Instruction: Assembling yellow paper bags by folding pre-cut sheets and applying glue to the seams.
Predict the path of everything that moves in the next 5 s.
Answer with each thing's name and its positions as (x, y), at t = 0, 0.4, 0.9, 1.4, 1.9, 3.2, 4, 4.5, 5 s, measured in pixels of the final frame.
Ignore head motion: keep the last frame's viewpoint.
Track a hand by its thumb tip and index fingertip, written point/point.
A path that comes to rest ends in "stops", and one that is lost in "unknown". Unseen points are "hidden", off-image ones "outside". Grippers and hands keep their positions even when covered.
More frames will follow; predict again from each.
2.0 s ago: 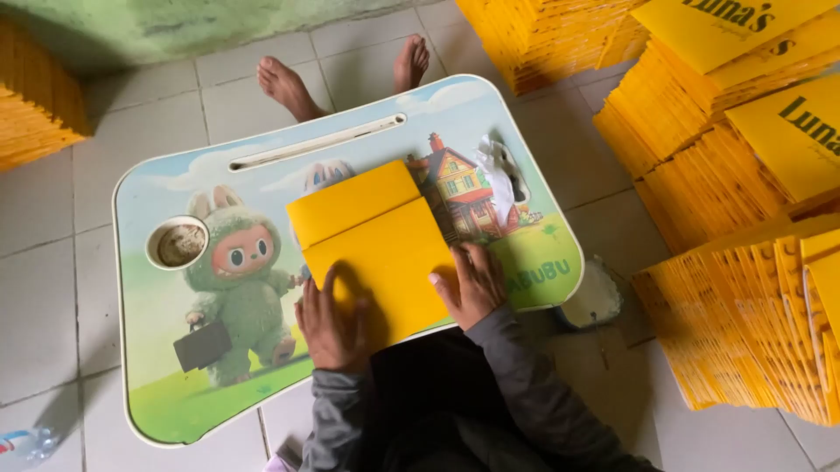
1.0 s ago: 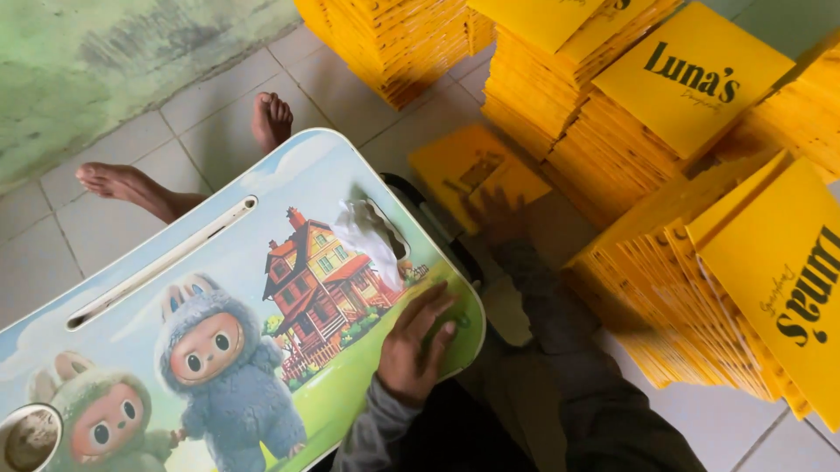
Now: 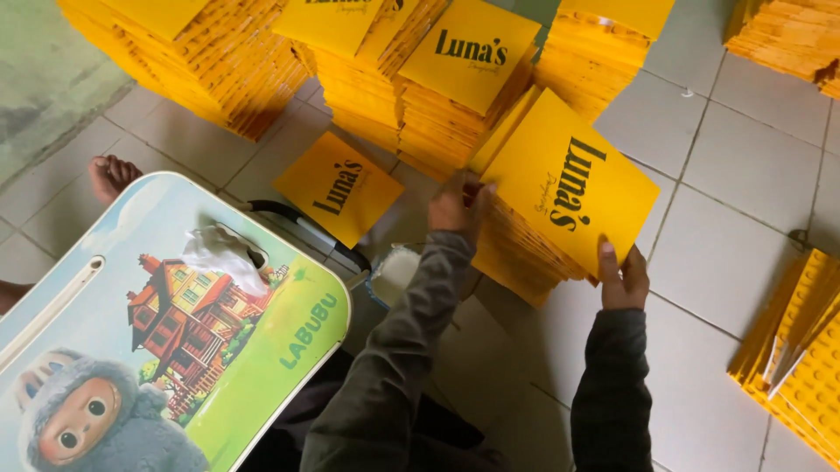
yellow Luna's paper bag: (570, 184) (573, 193) (143, 379) (177, 433) (182, 406) (243, 375) (239, 400) (183, 441) (214, 415)
grey cardboard insert: hidden hidden hidden hidden hidden (489, 313) (431, 341) (220, 404) (217, 407)
left hand: (492, 189)/(478, 187) (409, 251)/(389, 223) outside/(156, 447) (177, 471)/(123, 438) (157, 382)/(91, 363) (213, 409)/(210, 376) (203, 430)/(169, 405) outside/(81, 461) (233, 457)/(206, 415)
right hand: (603, 244)/(624, 239) (635, 295)/(678, 249) (227, 376)/(177, 331) (308, 435)/(285, 423) (294, 432)/(258, 376) (497, 328)/(526, 287) (469, 330)/(483, 266) (250, 357)/(197, 315) (268, 359)/(207, 348)

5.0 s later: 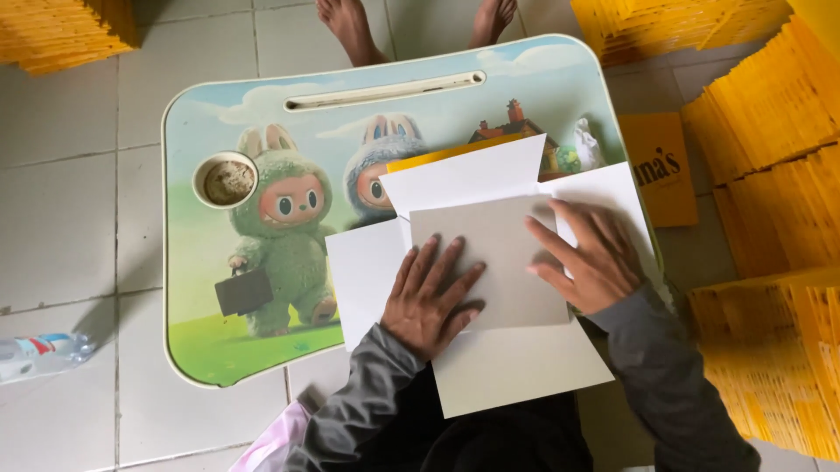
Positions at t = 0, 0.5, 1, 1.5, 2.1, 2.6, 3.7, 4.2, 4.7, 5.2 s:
thin glue applicator stick: (660, 360) (660, 360) (660, 360) (660, 360) (660, 360) (660, 360) (660, 360) (660, 360) (691, 335) (652, 292)
left hand: (481, 312)/(483, 264) (476, 313)/(467, 262) (477, 313)/(466, 263) (479, 313)/(470, 262) (484, 311)/(472, 263) (479, 305)/(471, 262) (553, 294)/(566, 248) (564, 292)/(569, 244) stops
right hand: (537, 263)/(521, 218) (528, 297)/(522, 236) (527, 297)/(521, 236) (545, 298)/(531, 235) (551, 294)/(533, 236) (547, 293)/(529, 236) (595, 295)/(591, 255) (689, 318)/(684, 308) (674, 336)/(674, 333) (646, 295)/(646, 292)

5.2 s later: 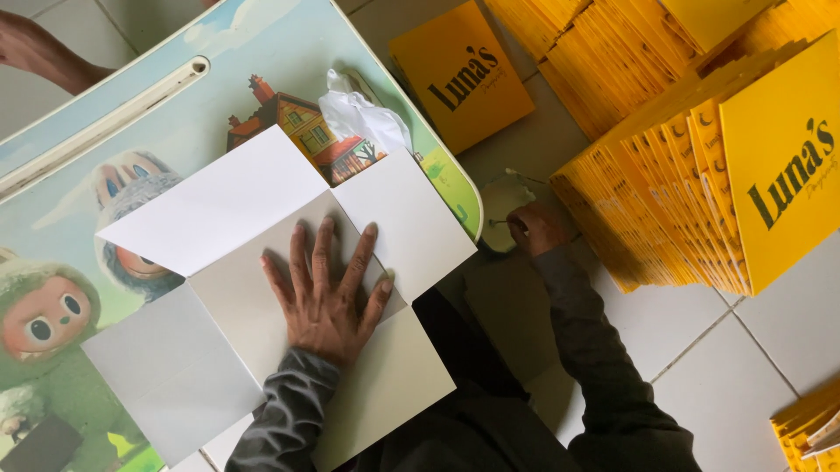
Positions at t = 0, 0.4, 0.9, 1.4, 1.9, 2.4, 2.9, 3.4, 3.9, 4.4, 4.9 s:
thin glue applicator stick: (507, 223) (518, 218) (553, 221) (462, 294) (464, 287) (482, 272) (488, 266) (467, 277) (446, 203) (472, 232) (471, 226)
right hand: (513, 221)/(512, 218) (528, 221)/(525, 214) (559, 219)/(562, 219) (478, 309)/(475, 297) (478, 298)/(470, 291) (494, 284)/(486, 279) (477, 303)/(465, 292) (483, 288)/(474, 281) (457, 202)/(449, 201) (486, 235)/(475, 229) (488, 239)/(470, 237)

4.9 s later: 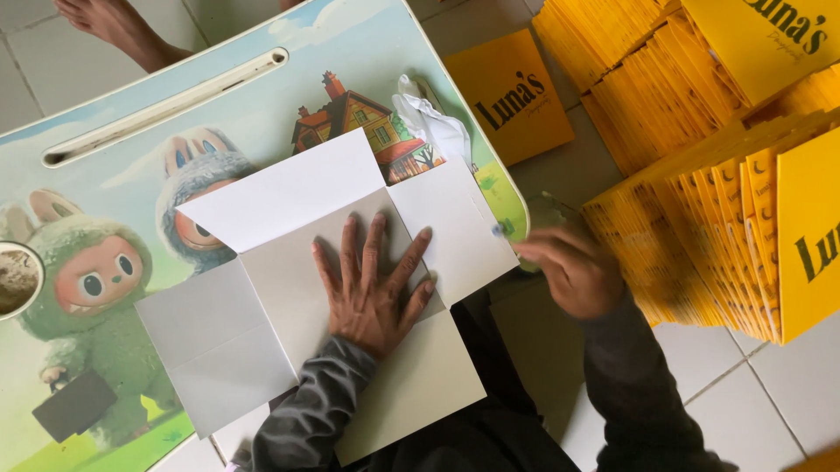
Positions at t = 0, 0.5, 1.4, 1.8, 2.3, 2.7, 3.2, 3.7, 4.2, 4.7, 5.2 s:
thin glue applicator stick: (517, 237) (487, 183) (491, 193) (479, 180) (466, 170) (553, 199) (535, 239) (538, 242) (584, 232) (460, 171) (440, 174)
right hand: (533, 252)/(516, 247) (503, 186)/(488, 182) (506, 196)/(493, 190) (482, 179)/(480, 177) (477, 175)/(464, 176) (578, 211)/(570, 204) (535, 239)/(538, 234) (545, 237)/(548, 235) (607, 226)/(607, 225) (472, 161)/(479, 153) (448, 167)/(450, 158)

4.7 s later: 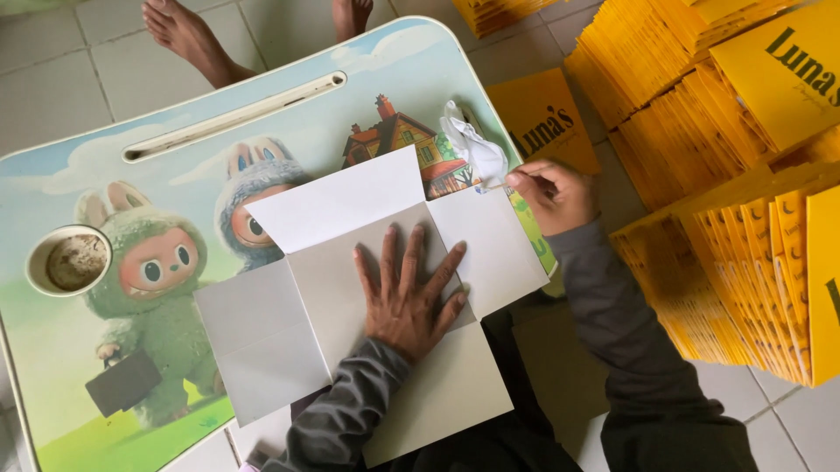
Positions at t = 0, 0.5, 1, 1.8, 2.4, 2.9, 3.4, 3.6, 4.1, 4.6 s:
grey cardboard insert: (381, 291) (381, 289) (381, 289) (383, 284) (386, 284) (386, 289) (319, 302) (334, 298) (337, 297) (331, 292)
thin glue applicator stick: (499, 186) (479, 188) (448, 196) (593, 279) (566, 324) stops
left hand: (464, 292)/(463, 244) (462, 292)/(463, 245) (461, 291)/(463, 243) (468, 288)/(469, 241) (469, 291)/(465, 240) (458, 286)/(438, 247) (352, 285)/(350, 255) (426, 277)/(421, 246) (433, 285)/(427, 241) (442, 300)/(445, 249)
right hand: (511, 177)/(517, 171) (487, 182)/(490, 173) (445, 188)/(448, 183) (601, 289)/(608, 274) (588, 315)/(595, 294) (594, 298)/(557, 265) (465, 293)/(448, 258) (443, 264)/(431, 226) (460, 307)/(442, 263) (639, 290)/(639, 273)

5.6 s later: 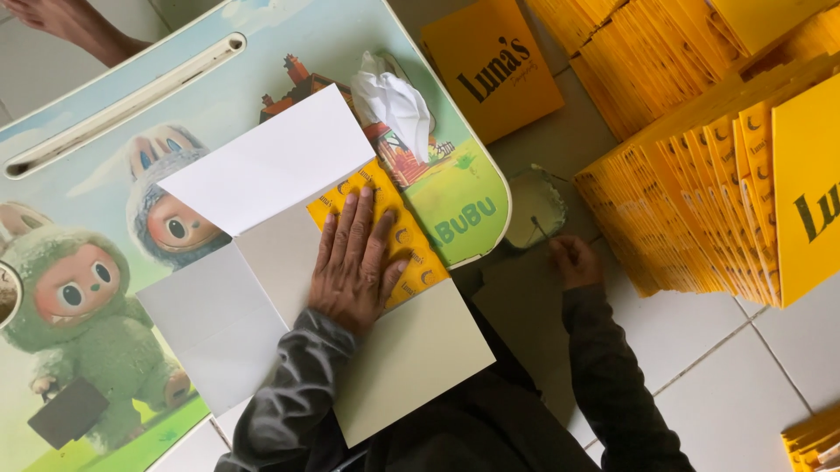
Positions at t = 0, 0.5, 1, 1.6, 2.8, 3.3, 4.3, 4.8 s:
yellow Luna's paper bag: (339, 257) (338, 255) (339, 258) (330, 262) (355, 260) (346, 263) (353, 260) (375, 248)
grey cardboard insert: (286, 260) (286, 258) (284, 260) (274, 269) (303, 274) (296, 284) (303, 293) (329, 286)
thin glue applicator stick: (545, 233) (556, 205) (525, 217) (531, 224) (190, 260) (174, 270) (179, 280) (180, 289)
left hand: (407, 261)/(394, 209) (407, 259)/(395, 209) (407, 260)/(394, 210) (395, 264)/(385, 215) (402, 280)/(390, 248) (394, 282)/(384, 249) (396, 281)/(376, 230) (421, 265)/(394, 217)
right hand: (553, 244)/(552, 242) (564, 214)/(570, 205) (531, 221)/(529, 215) (546, 223)/(550, 217) (190, 253)/(190, 247) (166, 267)/(164, 264) (174, 275)/(176, 274) (176, 285)/(173, 289)

